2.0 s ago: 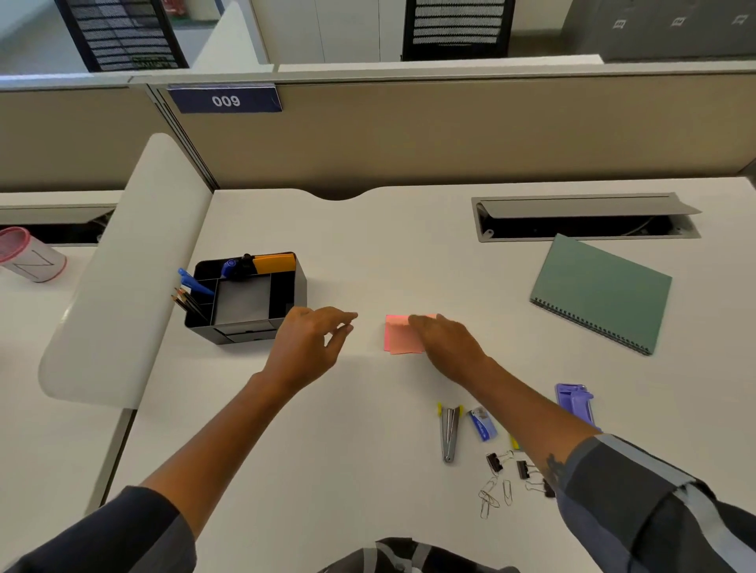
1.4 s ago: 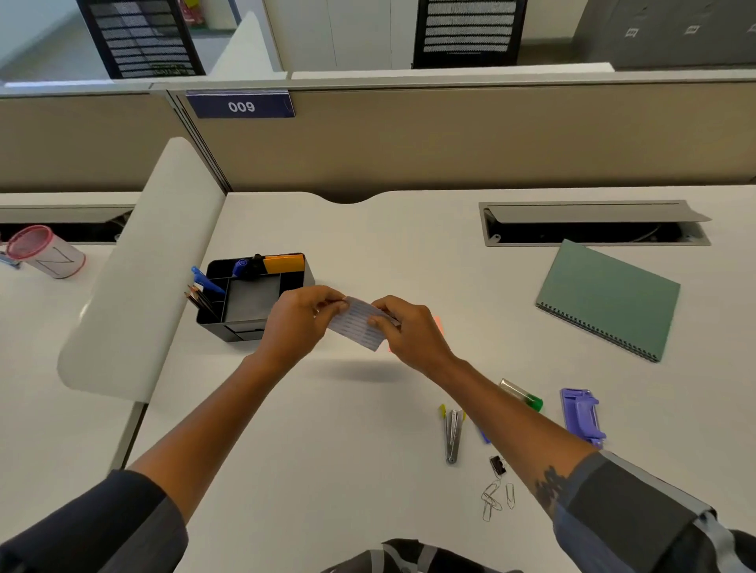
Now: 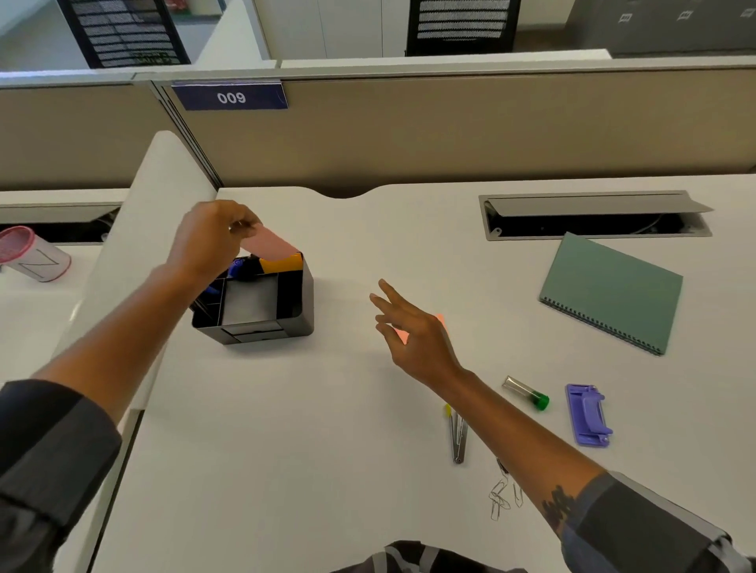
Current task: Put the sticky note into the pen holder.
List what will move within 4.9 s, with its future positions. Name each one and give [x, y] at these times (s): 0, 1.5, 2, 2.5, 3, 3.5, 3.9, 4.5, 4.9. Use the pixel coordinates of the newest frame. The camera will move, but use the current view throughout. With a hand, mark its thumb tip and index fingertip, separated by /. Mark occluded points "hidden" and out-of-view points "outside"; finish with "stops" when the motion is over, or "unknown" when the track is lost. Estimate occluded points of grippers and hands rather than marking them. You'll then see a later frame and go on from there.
salmon sticky note pad: [269, 245] [282, 263] [282, 263] [282, 263] [282, 263] hidden hidden hidden hidden
salmon sticky note pad: [416, 330] [416, 330] [414, 335] [419, 323] [365, 330] [272, 248] [271, 255] [280, 263] [280, 263]
left hand: [245, 228]/[254, 224] [280, 282]/[280, 267] [290, 299]/[290, 281] [309, 310]/[311, 294] [359, 319]/[368, 298] [251, 236]/[250, 230] [257, 246]/[257, 241] [269, 248]/[270, 229] [279, 281]/[285, 266]
right hand: [385, 324]/[375, 297] [429, 350]/[429, 306] [435, 351]/[429, 324] [437, 334]/[439, 330] [363, 321]/[361, 319] [381, 349]/[375, 325] [397, 350]/[389, 328] [417, 355]/[417, 325] [408, 359]/[413, 319]

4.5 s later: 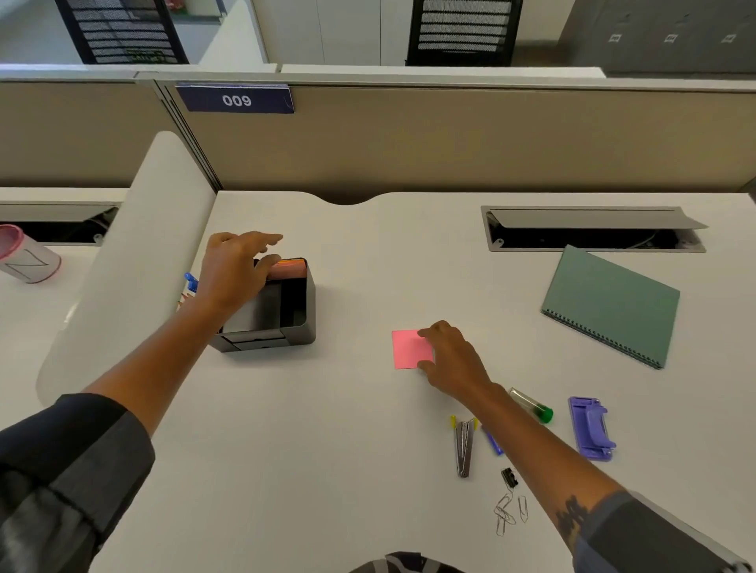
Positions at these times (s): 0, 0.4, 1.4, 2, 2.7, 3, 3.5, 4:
bright pink sticky note pad: [412, 348] [407, 347] [386, 344] [310, 275] [282, 264] [278, 263] [288, 277] [288, 277]
left hand: [274, 255]/[275, 235] [286, 290]/[293, 275] [378, 349]/[370, 327] [289, 270]/[291, 263] [254, 254]/[258, 257] [240, 257]/[252, 260] [257, 261]/[265, 254] [267, 262]/[268, 252]
right hand: [422, 366]/[421, 336] [412, 370]/[417, 329] [380, 362]/[397, 339] [375, 344]/[390, 291] [409, 352]/[414, 321] [406, 357]/[408, 326] [408, 365]/[407, 334] [414, 391]/[412, 377]

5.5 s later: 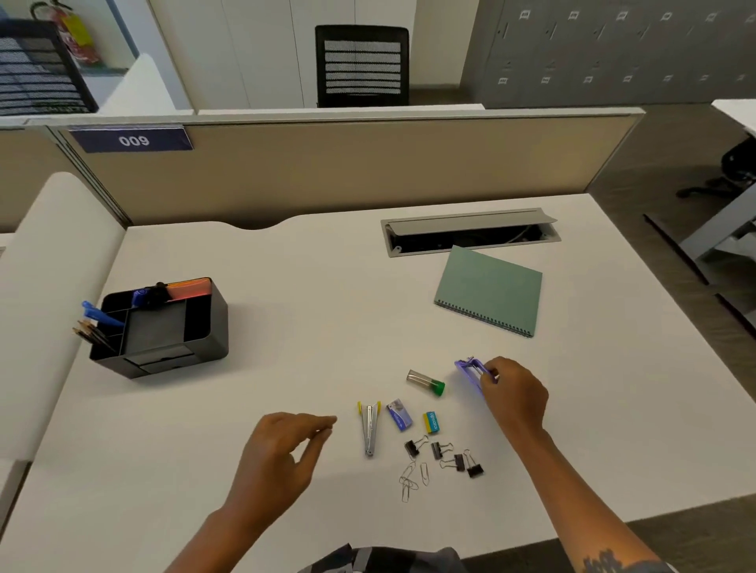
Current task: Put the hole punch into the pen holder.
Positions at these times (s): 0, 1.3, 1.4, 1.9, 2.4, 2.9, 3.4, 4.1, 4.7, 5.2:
purple hole punch: [475, 372] [295, 346] [293, 345] [222, 305] [188, 302] [197, 307] [199, 314] [202, 324] stops
left hand: [329, 434]/[336, 421] [298, 348]/[288, 328] [289, 345]/[281, 322] [212, 302]/[202, 296] [174, 290]/[161, 305] [194, 312]/[179, 324] [201, 318]/[187, 337] [203, 323]/[198, 322] [207, 355]/[205, 316] [210, 340]/[193, 298]
right hand: [493, 377]/[490, 376] [305, 363]/[304, 340] [306, 361]/[302, 337] [309, 339]/[312, 311] [347, 358]/[344, 338] [355, 359]/[352, 340] [363, 359]/[361, 342] [414, 360]/[414, 346] [365, 450]/[363, 387] [355, 446]/[353, 400]

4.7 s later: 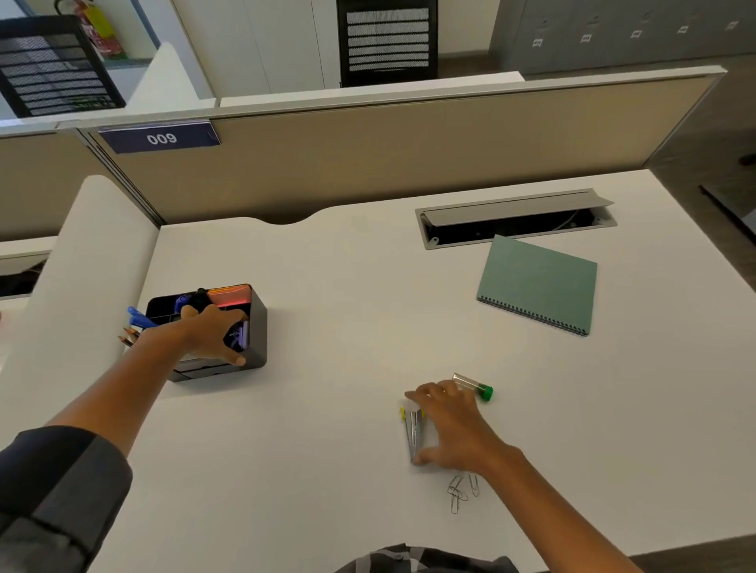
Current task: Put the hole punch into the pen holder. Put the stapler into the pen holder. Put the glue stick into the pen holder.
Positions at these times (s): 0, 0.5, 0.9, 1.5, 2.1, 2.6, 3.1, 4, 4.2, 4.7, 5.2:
silver and yellow stapler: [413, 435] [406, 427] [371, 397] [311, 371] [186, 325] [183, 327] [174, 329] [172, 339] stops
green-capped glue stick: [474, 386] [474, 386] [474, 386] [474, 386] [474, 386] [474, 386] [446, 385] [398, 382] [343, 405] [291, 366] [216, 303]
left hand: [246, 360]/[242, 319] [250, 347]/[231, 303] [357, 409]/[345, 374] [333, 384]/[307, 345] [184, 337]/[174, 336] [171, 354]/[165, 355] [161, 356]/[155, 360] [337, 398]/[323, 374] [342, 381]/[332, 360] [292, 360]/[288, 337] [224, 308]/[223, 288]
right hand: [412, 462]/[407, 394] [401, 457]/[397, 407] [370, 429]/[365, 370] [314, 416]/[309, 345] [372, 418]/[381, 362] [386, 416]/[388, 373] [431, 398]/[433, 372] [398, 403]/[408, 389] [341, 418]/[353, 399] [328, 395]/[338, 359] [362, 400]/[364, 372]

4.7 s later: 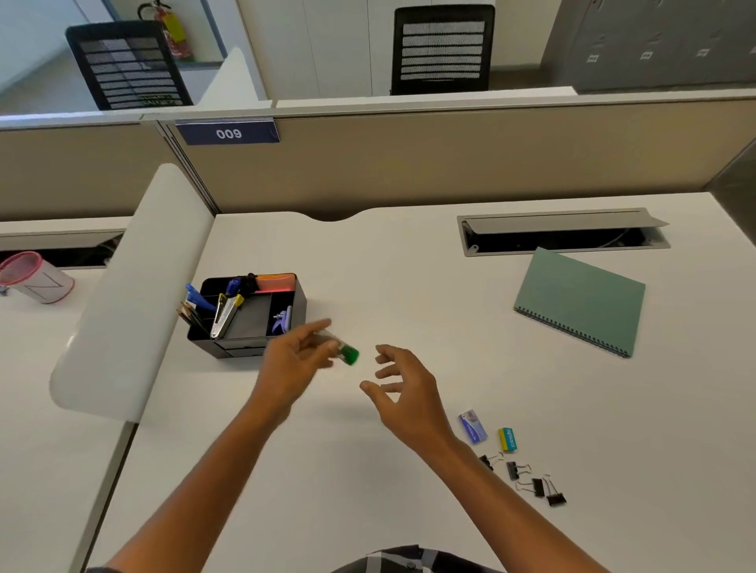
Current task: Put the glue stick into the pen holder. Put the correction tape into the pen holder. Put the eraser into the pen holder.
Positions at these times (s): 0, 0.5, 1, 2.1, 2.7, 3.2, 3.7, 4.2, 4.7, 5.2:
green-capped glue stick: [339, 348] [270, 286] [276, 296] hidden hidden hidden hidden hidden hidden hidden
small blue and white box: [472, 426] [472, 426] [472, 426] [472, 426] [446, 406] [343, 372] [254, 306] [261, 305] stops
teal and yellow eraser: [507, 439] [507, 439] [507, 439] [507, 439] [507, 439] [507, 439] [506, 435] [504, 430] [504, 426] [488, 417]
left hand: [334, 346]/[331, 324] [272, 293]/[274, 274] [277, 304]/[281, 280] [328, 342]/[338, 327] [390, 408]/[390, 388] [343, 371]/[342, 354] [251, 303]/[243, 297] [251, 303]/[252, 299] [246, 297]/[248, 291] [314, 326]/[317, 312]
right hand: [365, 383]/[377, 350] [396, 393]/[400, 366] [419, 411]/[424, 385] [485, 442]/[484, 409] [447, 419]/[442, 378] [381, 408]/[388, 344] [434, 402]/[442, 349] [459, 406]/[458, 373] [490, 430]/[495, 424] [483, 419]/[485, 412]

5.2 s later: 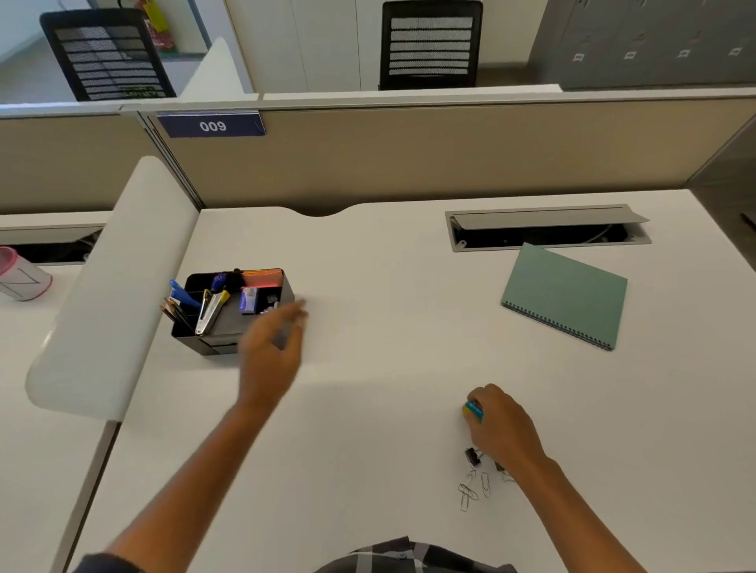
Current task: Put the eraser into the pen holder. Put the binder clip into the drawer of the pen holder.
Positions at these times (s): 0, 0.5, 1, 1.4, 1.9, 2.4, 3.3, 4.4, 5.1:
teal and yellow eraser: [474, 410] [362, 389] [255, 331] [238, 321] stops
left hand: [300, 321]/[302, 307] [350, 381]/[355, 374] [246, 326]/[243, 325] [230, 315]/[226, 317] [234, 320]/[230, 321] [202, 309]/[203, 309] [238, 362]/[240, 363] [243, 360]/[247, 355] [236, 353]/[239, 363]
right hand: [469, 412]/[471, 405] [358, 398]/[354, 375] [361, 387]/[361, 341] [373, 393]/[371, 354] [380, 390]/[377, 360] [392, 386]/[389, 359] [501, 446]/[503, 441] [490, 454]/[495, 456] [475, 457]/[479, 466]

